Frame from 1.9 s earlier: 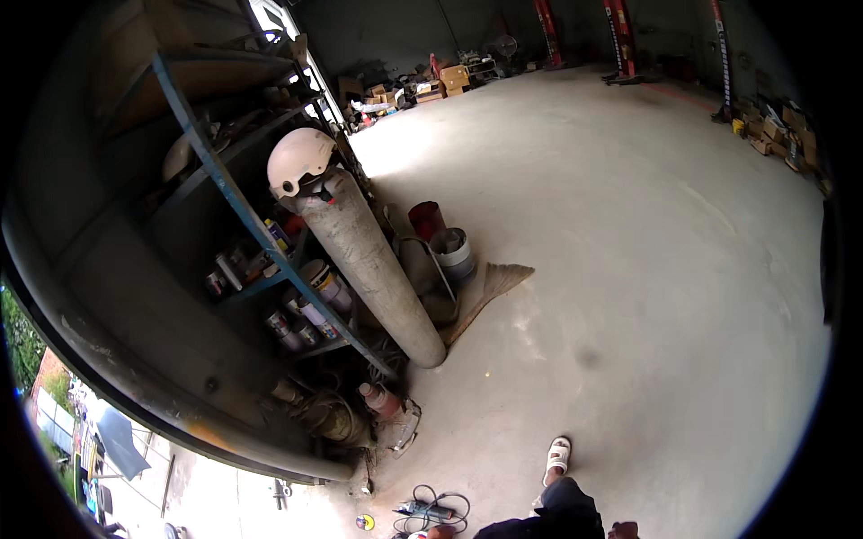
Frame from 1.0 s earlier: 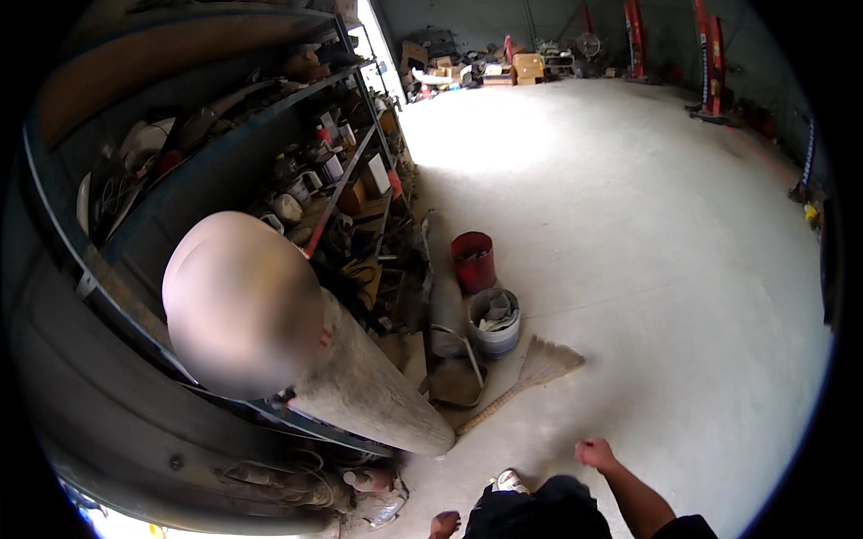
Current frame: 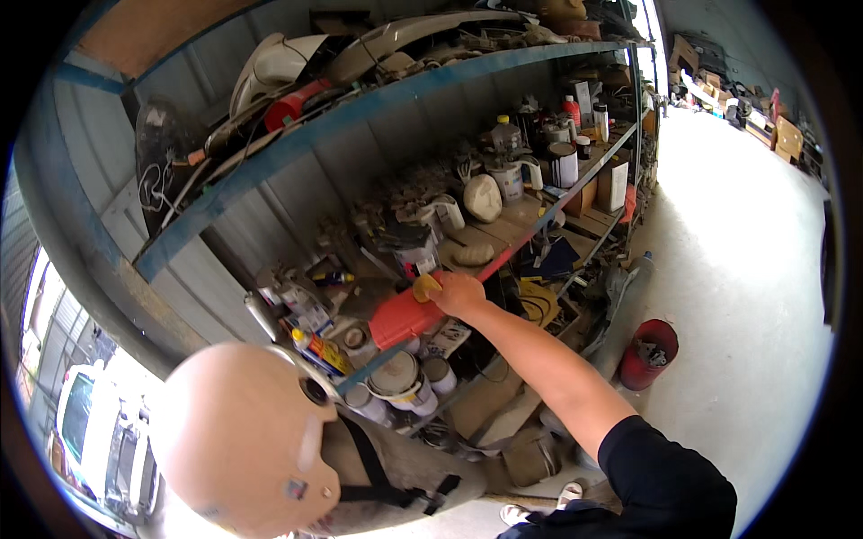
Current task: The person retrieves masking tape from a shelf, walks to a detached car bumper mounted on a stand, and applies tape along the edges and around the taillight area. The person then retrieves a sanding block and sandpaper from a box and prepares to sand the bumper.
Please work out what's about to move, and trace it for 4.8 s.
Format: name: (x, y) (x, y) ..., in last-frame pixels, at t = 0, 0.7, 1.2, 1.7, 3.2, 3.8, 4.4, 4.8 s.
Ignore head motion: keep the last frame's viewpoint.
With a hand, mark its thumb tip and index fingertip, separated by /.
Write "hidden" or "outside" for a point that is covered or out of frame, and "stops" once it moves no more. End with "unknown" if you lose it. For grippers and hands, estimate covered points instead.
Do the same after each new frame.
yellow plastic spreader: (426, 287) (441, 335) (529, 453) (548, 457) (540, 464) (571, 441) (555, 490) outside
left hand: (460, 528)/(464, 529) (495, 533)/(497, 534) (528, 445)/(516, 441) (538, 449)/(529, 447) (534, 457)/(525, 462) (560, 446)/(556, 444) (547, 500)/(534, 496) outside
right hand: (428, 293)/(444, 284) (452, 336)/(450, 328) (542, 451)/(541, 449) (556, 449)/(552, 445) (556, 458)/(549, 449) (575, 429)/(566, 432) (557, 478)/(552, 479) outside

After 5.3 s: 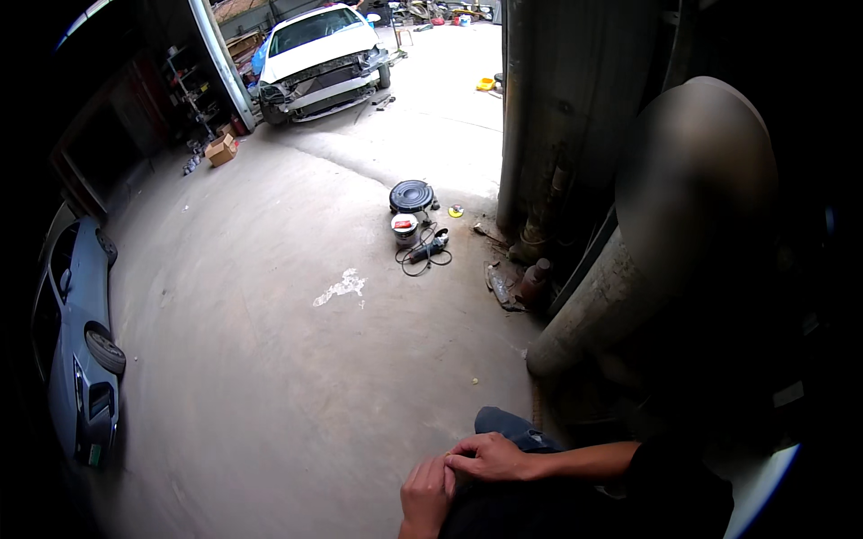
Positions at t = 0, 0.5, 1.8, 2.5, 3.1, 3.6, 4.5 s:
yellow plastic spreader: hidden hidden (203, 189) (200, 169) hidden hidden hidden
left hand: (449, 466)/(445, 459) (331, 384)/(329, 380) (195, 190)/(201, 194) (199, 169)/(202, 171) (190, 149)/(191, 152) (184, 142)/(186, 145) (166, 146)/(166, 147)
right hand: (451, 459)/(452, 457) (330, 371)/(338, 377) (206, 183)/(204, 186) (198, 165)/(201, 168) (193, 147)/(193, 150) (185, 141)/(186, 143) (166, 144)/(166, 145)

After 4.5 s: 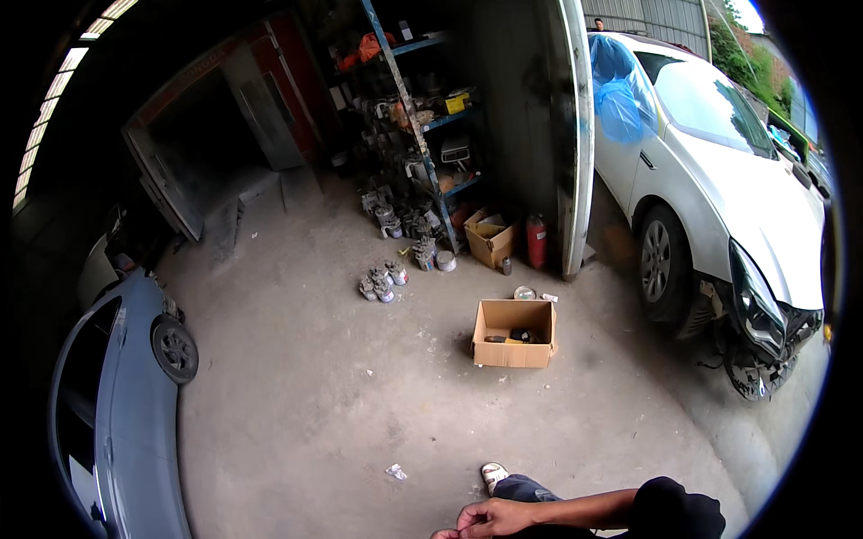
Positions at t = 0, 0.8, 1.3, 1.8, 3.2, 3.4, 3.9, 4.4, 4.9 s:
yellow plastic spreader: hidden hidden hidden (334, 218) (385, 184) (389, 178) (420, 171) (418, 189) (408, 218)
dark metal putty scraper: hidden hidden hidden hidden (446, 121) (453, 122) (413, 178) (397, 194) (379, 228)
left hand: (468, 538)/(466, 537) (339, 303)/(344, 305) (330, 245)/(332, 249) (328, 216)/(333, 221) (376, 181)/(381, 186) (383, 178)/(386, 181) (415, 167)/(418, 172) (414, 186)/(421, 195) (402, 216)/(407, 222)
right hand: (465, 532)/(463, 530) (340, 290)/(339, 293) (334, 236)/(332, 238) (336, 209)/(337, 214) (446, 126)/(447, 131) (456, 129)/(455, 130) (423, 178)/(425, 185) (398, 193)/(404, 199) (379, 232)/(382, 240)

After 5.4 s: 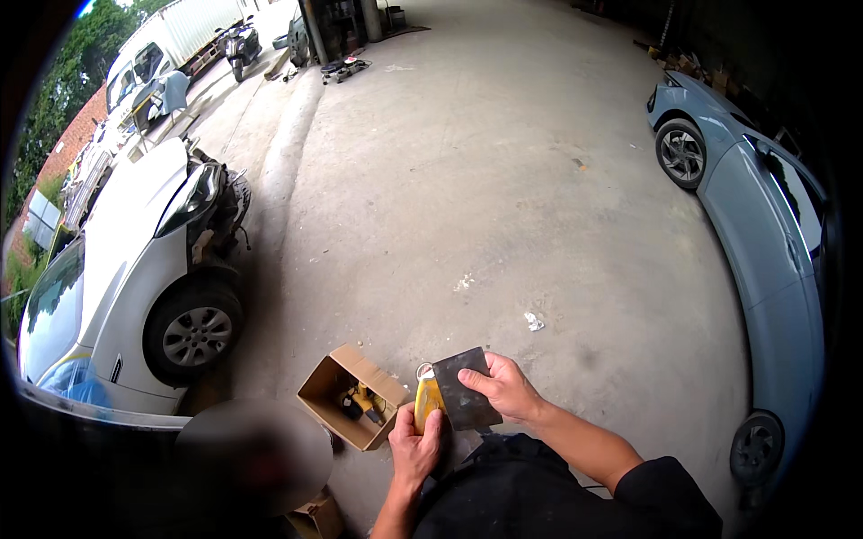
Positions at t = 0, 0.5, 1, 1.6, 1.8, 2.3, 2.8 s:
yellow plastic spreader: (427, 402) (379, 257) (324, 175) (307, 109) (300, 87) (296, 52) (300, 37)
dark metal putty scraper: (465, 389) (402, 229) (335, 156) (319, 83) (305, 73) (302, 41) (305, 30)
shiny metal putty scraper: hidden (342, 307) (324, 193) (300, 118) (294, 96) (299, 51) (301, 36)
left hand: (434, 411)/(427, 406) (351, 264)/(356, 267) (324, 171)/(328, 178) (298, 106)/(304, 112) (296, 85)/(301, 90) (297, 50)/(298, 52) (301, 36)/(302, 36)
right hand: (462, 371)/(456, 372) (400, 229)/(401, 232) (333, 156)/(342, 156) (327, 81)/(319, 91) (309, 74)/(307, 79) (303, 42)/(303, 46) (306, 31)/(307, 34)

